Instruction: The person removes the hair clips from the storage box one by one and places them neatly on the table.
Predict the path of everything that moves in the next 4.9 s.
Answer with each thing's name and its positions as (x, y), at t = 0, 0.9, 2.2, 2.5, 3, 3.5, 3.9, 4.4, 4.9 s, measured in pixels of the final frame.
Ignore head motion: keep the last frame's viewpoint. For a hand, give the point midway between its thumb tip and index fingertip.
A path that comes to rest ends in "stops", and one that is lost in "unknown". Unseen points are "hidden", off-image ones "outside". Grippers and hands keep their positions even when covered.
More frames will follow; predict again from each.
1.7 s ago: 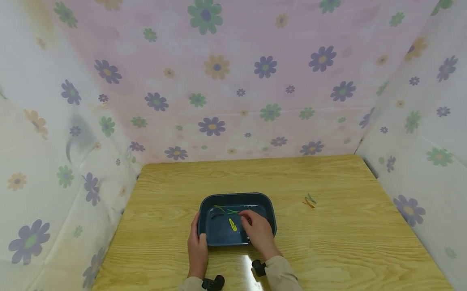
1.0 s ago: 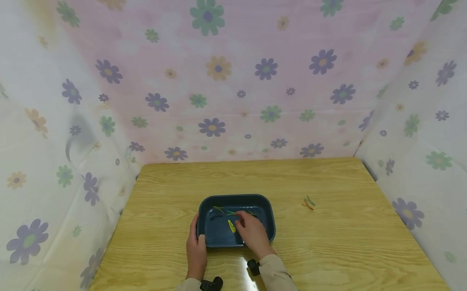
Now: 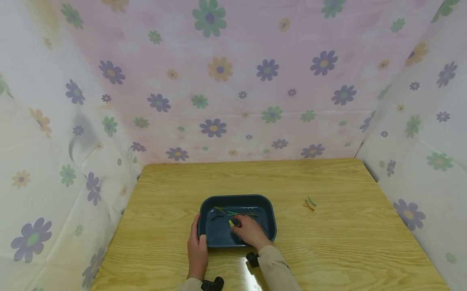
yellow hair clip: (232, 225) (231, 225) (229, 227) (232, 226) (238, 219) (247, 212) (254, 207) (265, 205) (277, 205)
right hand: (235, 226) (235, 228) (235, 232) (236, 229) (244, 221) (253, 213) (262, 209) (272, 207) (284, 206)

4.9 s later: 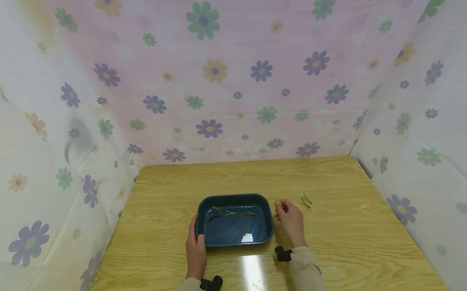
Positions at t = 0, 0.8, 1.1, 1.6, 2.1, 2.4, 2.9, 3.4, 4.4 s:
yellow hair clip: (273, 203) (279, 204) (281, 206) (287, 210) (292, 208) (293, 207) (297, 205) stops
right hand: (280, 204) (287, 206) (289, 207) (293, 211) (298, 210) (300, 210) (303, 207) stops

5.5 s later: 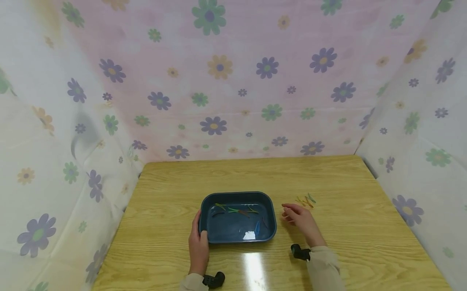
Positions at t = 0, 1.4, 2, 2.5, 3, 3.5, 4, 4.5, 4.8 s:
blue hair clip: (258, 227) (258, 227) (258, 227) (258, 227) (258, 227) (254, 229) (252, 229) (250, 228) (248, 225)
right hand: (289, 207) (267, 212) (259, 216) (258, 224) (259, 232) (260, 232) (258, 232) (254, 228) (253, 224)

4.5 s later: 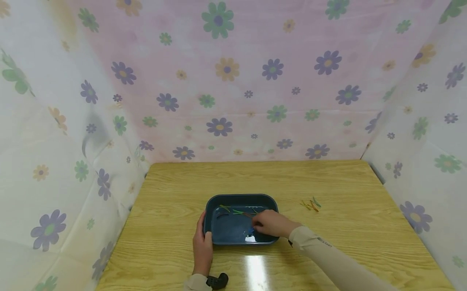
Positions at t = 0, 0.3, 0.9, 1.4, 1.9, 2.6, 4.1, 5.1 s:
blue hair clip: (254, 230) (253, 227) (253, 222) (258, 216) (263, 214) (270, 213) (303, 208) (319, 212)
right hand: (258, 230) (257, 226) (259, 224) (264, 218) (268, 216) (272, 216) (311, 208) (328, 213)

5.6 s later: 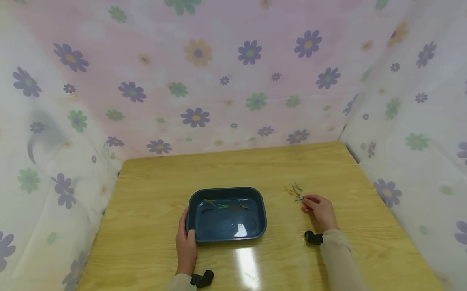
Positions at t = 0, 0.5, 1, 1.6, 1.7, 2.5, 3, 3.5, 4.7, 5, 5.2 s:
right hand: (310, 199) (310, 196) (309, 195) (310, 193) (311, 194) (310, 201) (310, 204) (298, 206) (268, 193) (258, 191) (251, 193)

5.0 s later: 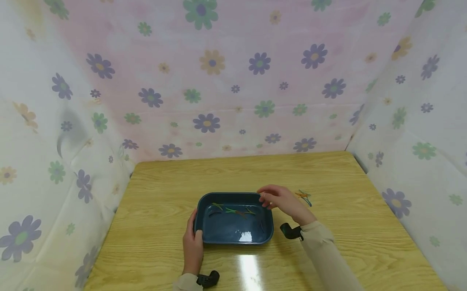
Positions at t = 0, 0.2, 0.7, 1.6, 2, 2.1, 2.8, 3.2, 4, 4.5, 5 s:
right hand: (265, 194) (258, 195) (248, 197) (241, 206) (240, 210) (241, 212) (243, 217) (244, 212) (248, 212) (249, 210) (254, 208)

